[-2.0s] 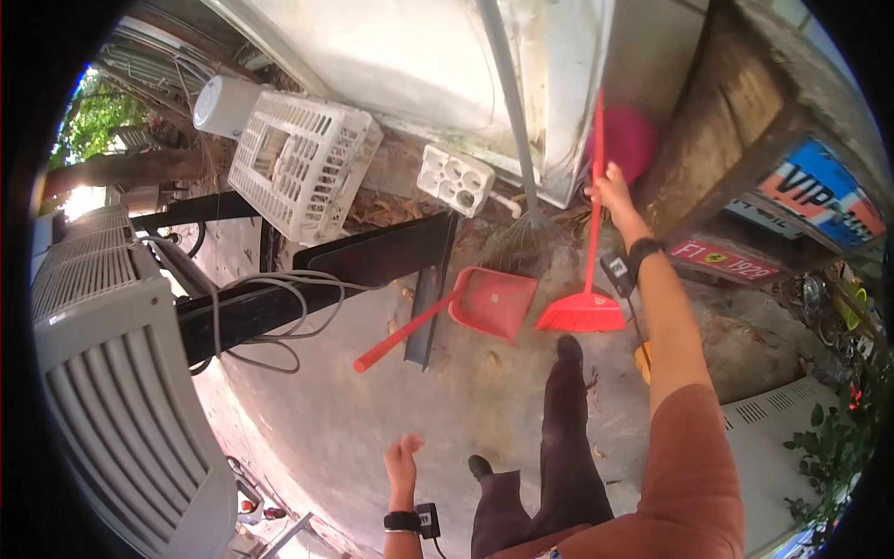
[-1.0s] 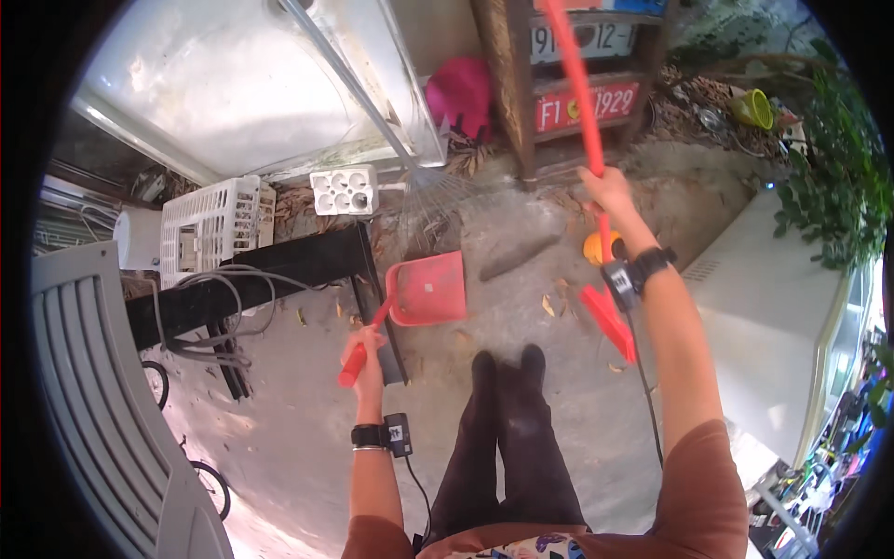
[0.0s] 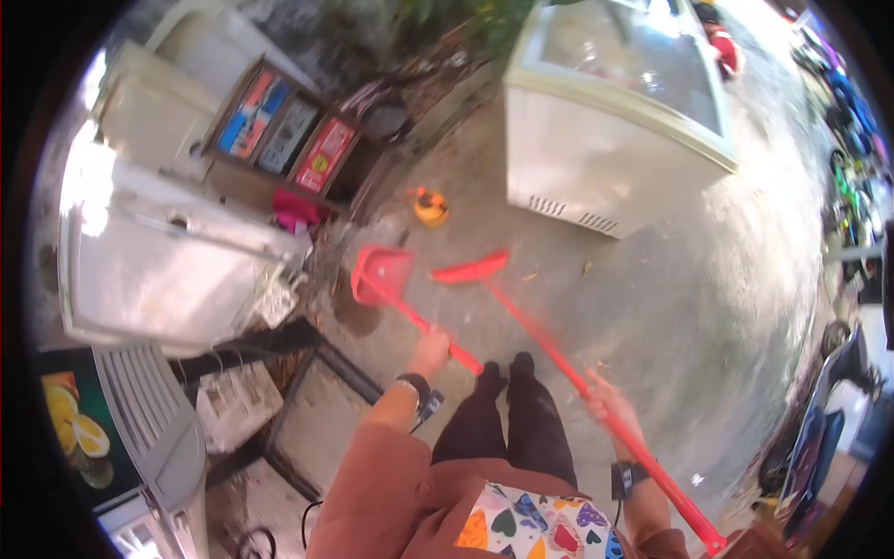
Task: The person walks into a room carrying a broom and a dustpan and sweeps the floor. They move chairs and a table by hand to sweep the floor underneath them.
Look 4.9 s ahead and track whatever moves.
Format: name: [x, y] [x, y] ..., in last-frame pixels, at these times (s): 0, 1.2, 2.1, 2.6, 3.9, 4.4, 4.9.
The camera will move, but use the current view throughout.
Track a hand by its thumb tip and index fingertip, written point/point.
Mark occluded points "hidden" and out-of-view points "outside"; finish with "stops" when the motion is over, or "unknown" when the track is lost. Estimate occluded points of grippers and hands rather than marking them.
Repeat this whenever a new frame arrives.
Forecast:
red long-handled broom: [556, 358] [795, 348] [844, 287] [834, 222] [817, 113] [809, 88] [795, 47]
red long-handled dustpan: [381, 279] [730, 243] [748, 173] [763, 140] [768, 58] [754, 48] [742, 27]
left hand: [446, 348]/[447, 345] [750, 244]/[743, 251] [766, 144]/[766, 147] [772, 103]/[770, 106] [769, 39]/[770, 42] [752, 29]/[753, 30] [740, 10]/[741, 12]
right hand: [597, 393]/[591, 376] [787, 390]/[786, 382] [849, 300]/[846, 301] [835, 230]/[834, 227] [823, 125]/[823, 123] [817, 96]/[817, 96] [806, 55]/[803, 52]

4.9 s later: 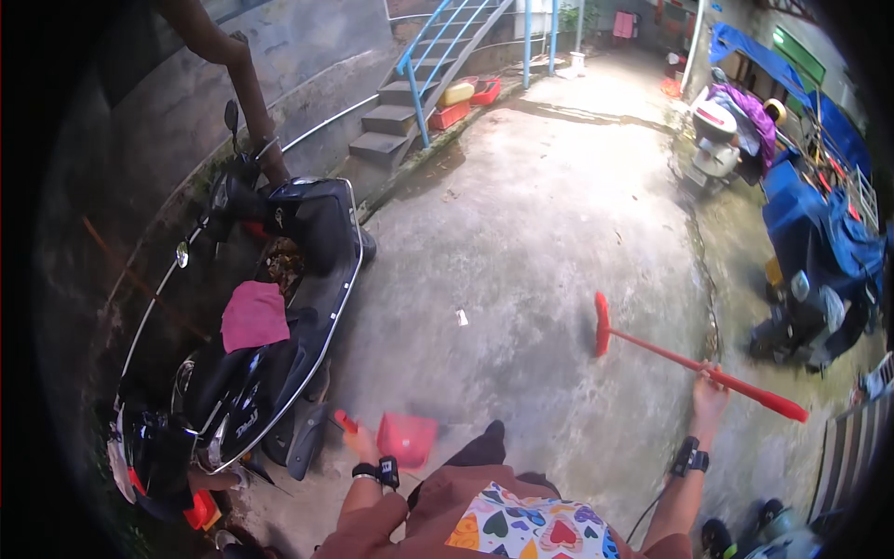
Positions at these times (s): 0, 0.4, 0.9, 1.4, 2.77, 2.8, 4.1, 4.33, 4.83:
red long-handled broom: [676, 358] [653, 267] [590, 136] [551, 138] [415, 86] [408, 84] [351, 109] [353, 117] [353, 117]
red long-handled dustpan: [402, 440] [429, 281] [436, 251] [434, 205] [450, 194] [451, 195] [464, 192] [458, 193] [451, 194]
left hand: [356, 419]/[358, 426] [400, 283]/[403, 290] [410, 246]/[414, 253] [412, 203]/[417, 208] [426, 200]/[430, 202] [425, 201]/[430, 204] [463, 199]/[467, 203] [453, 201]/[458, 205] [438, 204]/[443, 208]
right hand: [726, 372]/[716, 361] [726, 262]/[714, 243] [601, 102]/[594, 106] [567, 145]/[571, 151] [446, 93]/[451, 97] [436, 89]/[440, 95] [359, 110]/[367, 115] [363, 115]/[372, 119] [366, 116]/[376, 120]

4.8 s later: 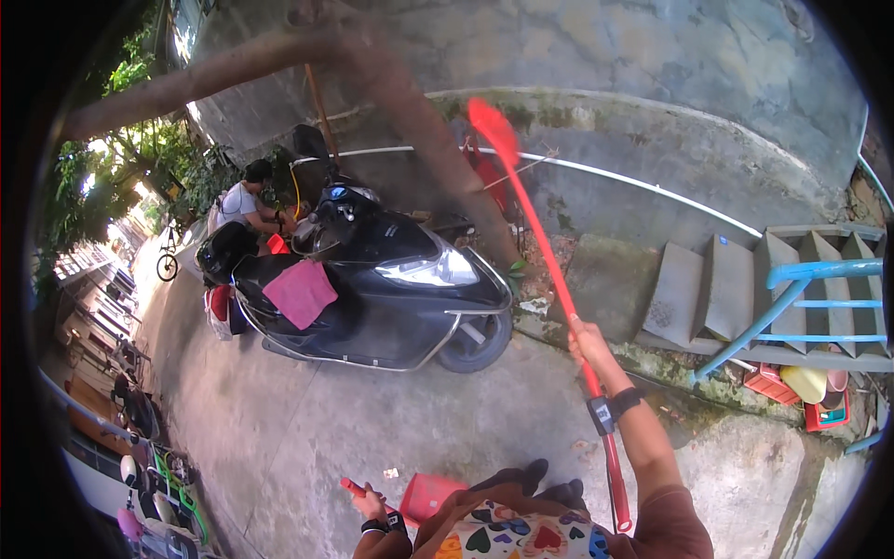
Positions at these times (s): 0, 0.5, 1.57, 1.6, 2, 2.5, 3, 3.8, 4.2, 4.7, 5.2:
red long-handled broom: [562, 286] [548, 285] [592, 269] [584, 268] [597, 327] [661, 552] outside hidden hidden hidden hidden
red long-handled dustpan: [426, 499] [420, 495] [411, 492] [412, 492] [422, 493] [530, 476] [736, 498] hidden hidden hidden hidden
left hand: [366, 484]/[368, 489] [366, 481]/[368, 486] [360, 479]/[362, 484] [360, 479]/[362, 484] [382, 460]/[383, 468] [534, 444]/[527, 448] [747, 479]/[738, 481] unknown
right hand: [576, 314]/[573, 339] [563, 337]/[566, 329] [595, 317]/[587, 333] [596, 315]/[588, 333] [615, 404]/[617, 422] outside outside unknown

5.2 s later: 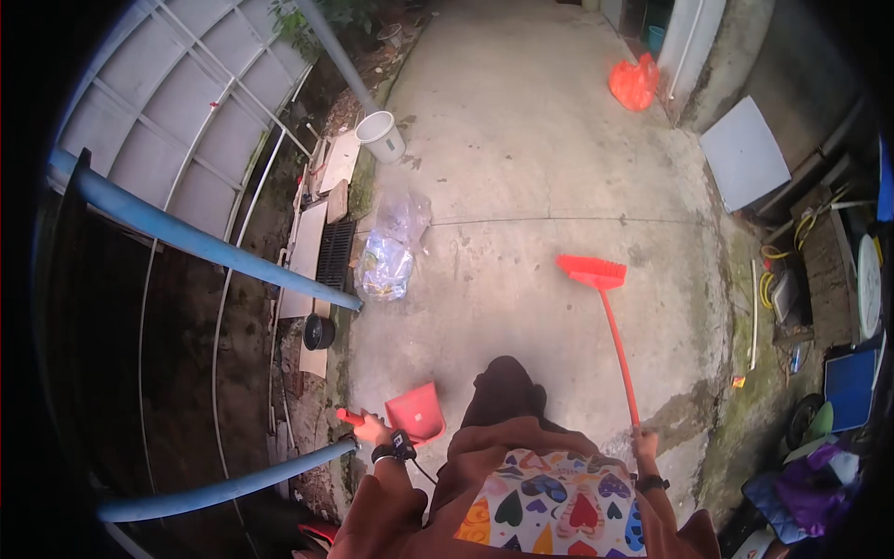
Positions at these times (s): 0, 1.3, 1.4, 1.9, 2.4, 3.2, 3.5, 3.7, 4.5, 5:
red long-handled broom: [620, 356] [602, 60] [605, 52] [622, 44] [639, 35] [607, 21] [595, 15] [592, 6] [607, 1] [634, 15]
red long-handled dustpan: [412, 416] [482, 111] [492, 99] [535, 23] [560, 10] [550, 10] [547, 11] [546, 9] outside outside
left hand: [362, 409]/[370, 415] [436, 101]/[437, 110] [445, 87]/[447, 95] [512, 15]/[512, 20] outside [528, 6]/[530, 8] [523, 4]/[524, 7] [524, 1]/[525, 4] outside outside
right hand: [635, 424]/[632, 438] [614, 80]/[614, 86] [611, 72]/[610, 76] [619, 53]/[619, 58] [633, 38]/[634, 43] [628, 24]/[629, 28] [605, 17]/[604, 20] [601, 8]/[600, 10] [614, 4]/[616, 5] [616, 5]/[621, 11]

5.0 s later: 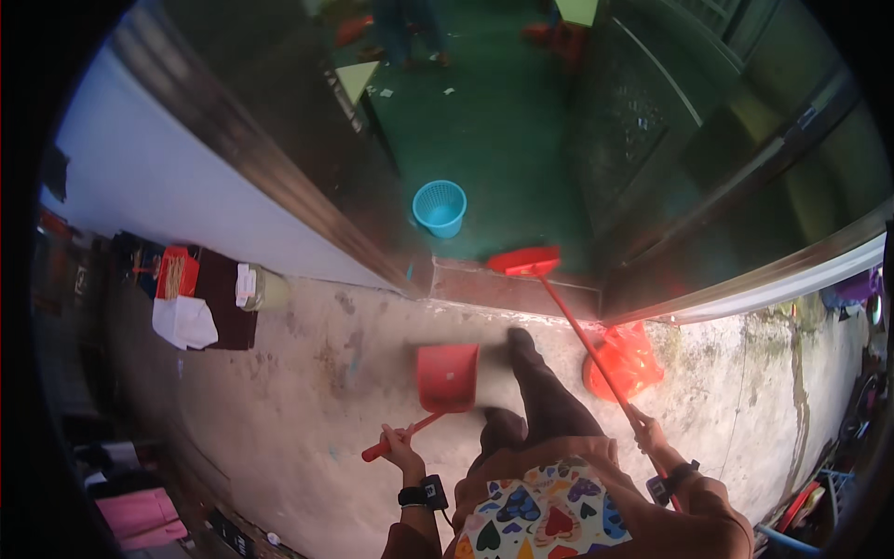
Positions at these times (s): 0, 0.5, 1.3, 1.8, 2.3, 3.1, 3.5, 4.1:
red long-handled broom: [594, 355] [578, 253] [577, 255] [558, 199] [535, 132] [535, 115] [544, 127] [528, 106]
red long-handled dustpan: [446, 383] [504, 284] [503, 136] [488, 98] [468, 65] [470, 46] [462, 47] [440, 42]
left hand: [383, 426]/[396, 436] [430, 327]/[441, 339] [430, 170]/[445, 186] [433, 118]/[442, 127] [420, 81]/[430, 88] [429, 49]/[438, 55] [420, 50]/[430, 56] [412, 49]/[420, 54]
right hand: [633, 424]/[632, 409] [591, 288]/[590, 277] [600, 308]/[598, 301] [597, 265]/[595, 268] [558, 151]/[555, 150] [561, 130]/[557, 129] [589, 155]/[585, 149] [569, 121]/[573, 127]

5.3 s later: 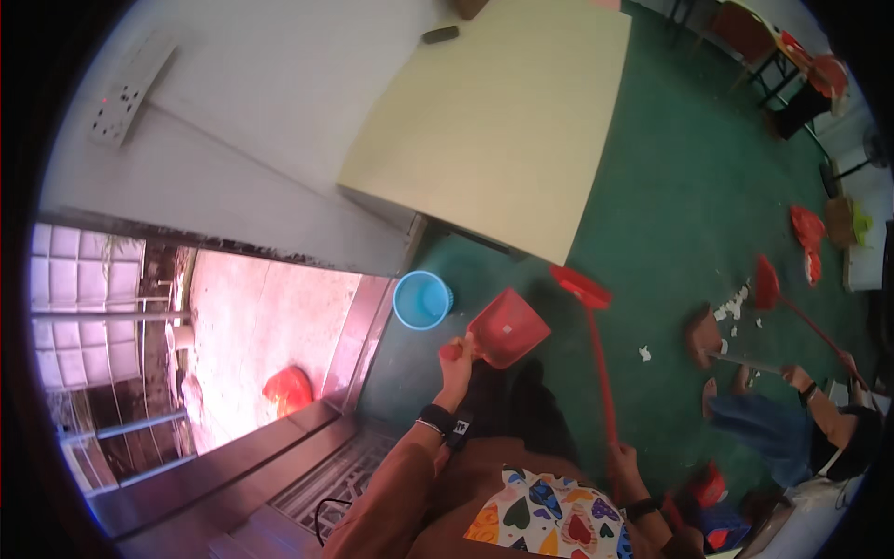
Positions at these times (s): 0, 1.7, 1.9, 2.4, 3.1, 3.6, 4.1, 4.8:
red long-handled broom: [605, 389] [793, 233] [801, 231] [830, 200] [837, 195] [841, 196] [845, 192] hidden
red long-handled dustpan: [503, 331] [781, 137] [802, 148] [827, 138] [838, 151] [831, 150] [829, 136] [822, 118]
left hand: [469, 335]/[472, 349] [760, 95]/[758, 102] [789, 106]/[786, 110] [819, 115]/[817, 117] [837, 143]/[835, 143] [832, 147]/[830, 148] [838, 147]/[836, 147] [822, 113]/[820, 114]
right hand: [612, 444]/[608, 447] [787, 268]/[784, 274] [794, 254]/[792, 260] [827, 215]/[825, 219] [840, 211]/[839, 214] [848, 213]/[846, 216] [848, 187]/[846, 190] [849, 195]/[848, 198]

